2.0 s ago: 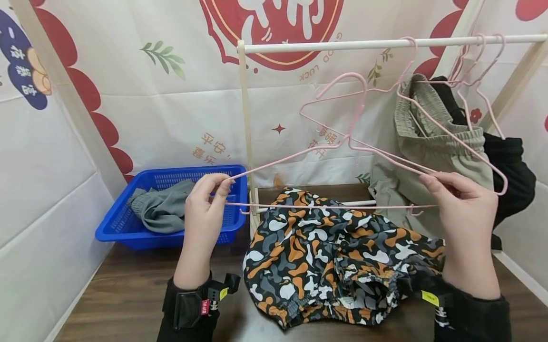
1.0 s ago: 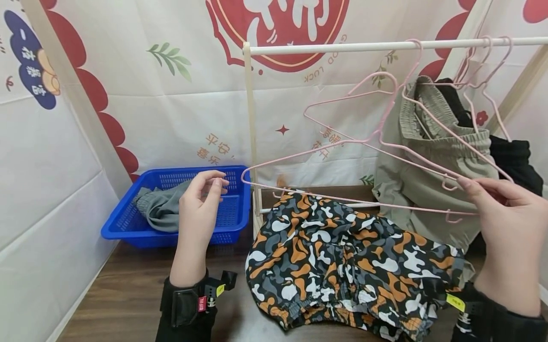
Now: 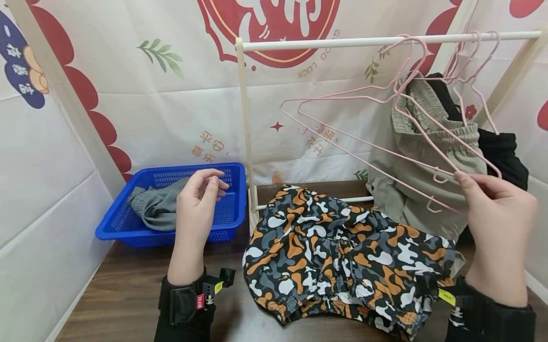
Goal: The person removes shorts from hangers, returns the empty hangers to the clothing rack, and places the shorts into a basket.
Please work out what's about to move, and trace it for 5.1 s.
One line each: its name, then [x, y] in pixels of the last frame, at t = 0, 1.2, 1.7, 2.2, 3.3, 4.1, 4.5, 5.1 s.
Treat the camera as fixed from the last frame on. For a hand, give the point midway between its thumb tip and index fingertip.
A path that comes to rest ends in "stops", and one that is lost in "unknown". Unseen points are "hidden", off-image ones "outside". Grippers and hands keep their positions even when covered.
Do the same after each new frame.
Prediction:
pink wire hanger: [388, 125] [382, 114] [378, 113] [372, 115] [374, 117] [377, 115] stops
left hand: [228, 174] [229, 175] [226, 175] [225, 174] [258, 181] [277, 199] [282, 206] [290, 220]
right hand: [470, 173] [451, 153] [447, 148] [443, 148] [444, 145] [447, 146] [425, 162] [376, 216]

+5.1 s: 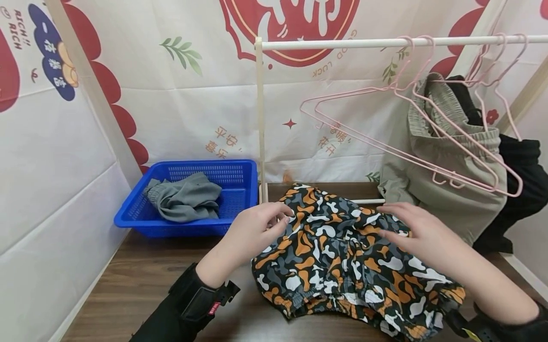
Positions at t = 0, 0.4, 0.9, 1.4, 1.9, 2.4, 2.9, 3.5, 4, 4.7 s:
orange camouflage shorts: [352, 258] [352, 258] [352, 258] [352, 258] [352, 258] [354, 255] [352, 255] [353, 262] [346, 253] [325, 231]
left hand: [299, 218] [306, 224] [333, 233] [355, 241] [367, 242] [364, 245] [356, 256] [357, 257] [350, 236] [320, 204]
right hand: [386, 219] [371, 236] [375, 233] [385, 229] [391, 227] [395, 228] [392, 229] [393, 232] [396, 229] [382, 213]

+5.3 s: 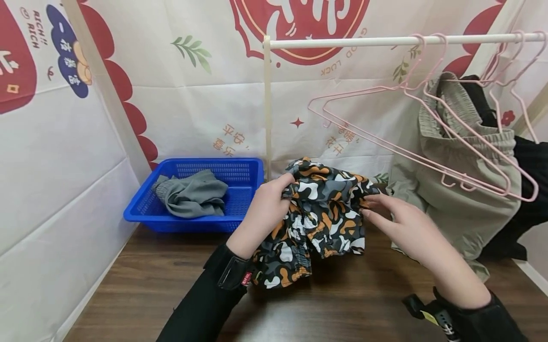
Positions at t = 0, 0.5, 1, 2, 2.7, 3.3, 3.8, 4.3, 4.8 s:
orange camouflage shorts: [310, 217] [291, 204] [269, 196] [203, 170] [197, 162] [196, 158] [196, 166] [201, 174] [206, 174]
left hand: [300, 192] [271, 179] [236, 167] [164, 134] [177, 130] [186, 131] [207, 145] [216, 161] [223, 163]
right hand: [371, 203] [363, 196] [356, 199] [349, 200] [350, 202] [347, 201] [346, 200] [343, 196] [346, 193]

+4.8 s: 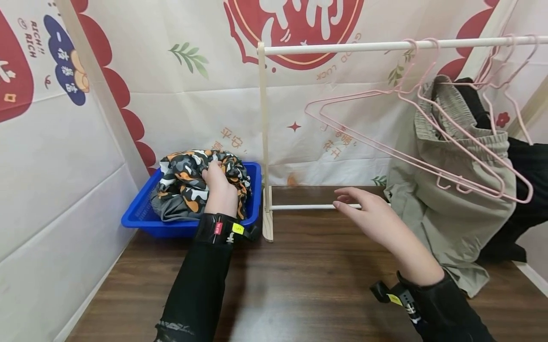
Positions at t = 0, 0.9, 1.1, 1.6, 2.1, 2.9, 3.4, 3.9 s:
left hand: [220, 167] [227, 154] [241, 156] [270, 172] [276, 185] [273, 184] stops
right hand: [342, 196] [361, 183] [377, 176] [423, 163] [461, 153] unknown

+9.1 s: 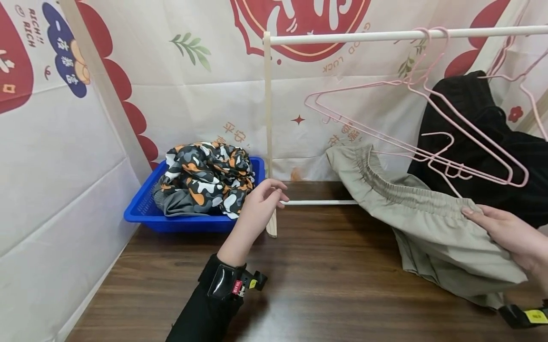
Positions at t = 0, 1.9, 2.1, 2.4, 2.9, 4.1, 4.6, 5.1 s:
khaki shorts: [438, 226] [383, 236] [380, 235] [374, 235] [365, 227] [346, 214] [340, 218] [337, 223]
pink wire hanger: [426, 178] [362, 199] [361, 198] [356, 196] [347, 181] [338, 169] [338, 176] [343, 181]
left hand: [293, 188] [293, 185] [291, 185] [287, 192] [273, 181] [260, 173] [261, 175] [267, 177]
right hand: [466, 208] [426, 219] [426, 217] [424, 210] [415, 188] [407, 164] [387, 168] [375, 168]

